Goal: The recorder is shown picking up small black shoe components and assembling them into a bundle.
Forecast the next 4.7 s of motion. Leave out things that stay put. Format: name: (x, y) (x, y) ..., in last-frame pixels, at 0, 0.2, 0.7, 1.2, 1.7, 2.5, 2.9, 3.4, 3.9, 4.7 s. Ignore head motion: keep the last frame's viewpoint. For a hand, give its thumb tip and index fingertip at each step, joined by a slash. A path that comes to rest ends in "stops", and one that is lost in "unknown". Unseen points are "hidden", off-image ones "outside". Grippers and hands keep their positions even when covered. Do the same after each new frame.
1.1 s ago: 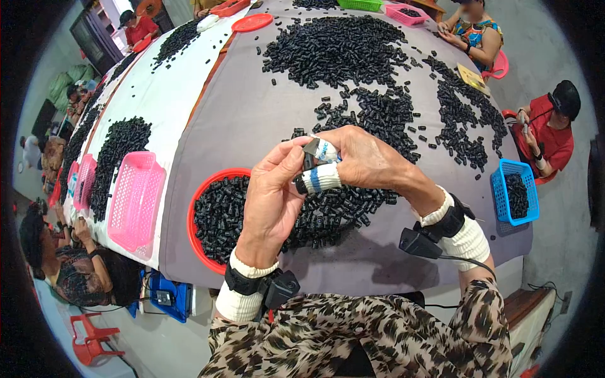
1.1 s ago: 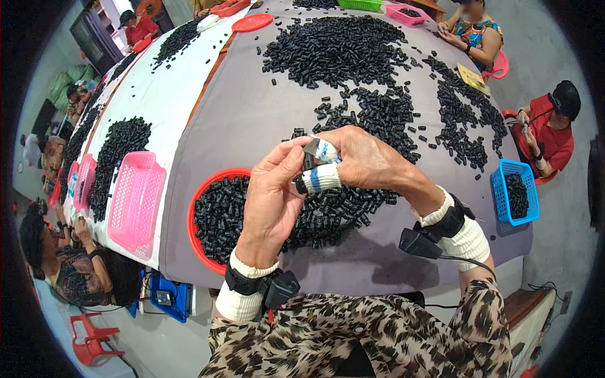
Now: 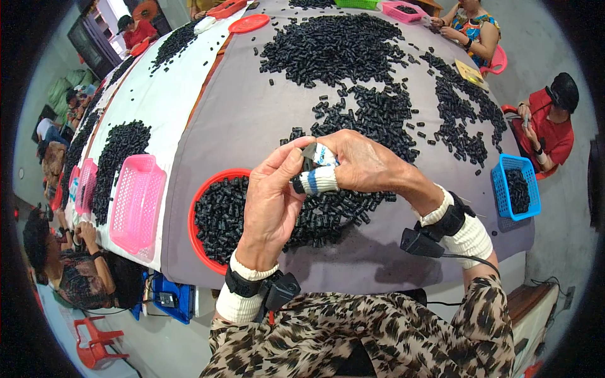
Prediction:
left hand: (293, 152)/(307, 141) (293, 150)/(310, 140) (290, 148)/(309, 140) (288, 152)/(307, 144) (297, 154)/(310, 145) (302, 160)/(308, 145) (294, 150)/(311, 141) (293, 153)/(308, 143) (298, 156)/(311, 145) (306, 159)/(311, 144)

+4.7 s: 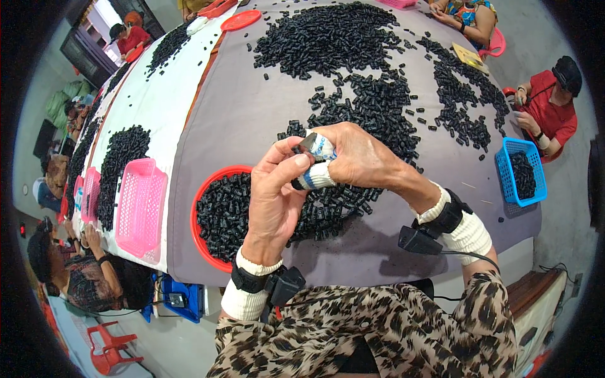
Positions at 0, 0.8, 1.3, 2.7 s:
left hand: (297, 153)/(302, 137) (287, 149)/(303, 137) (290, 148)/(303, 139) (302, 164)/(303, 145)

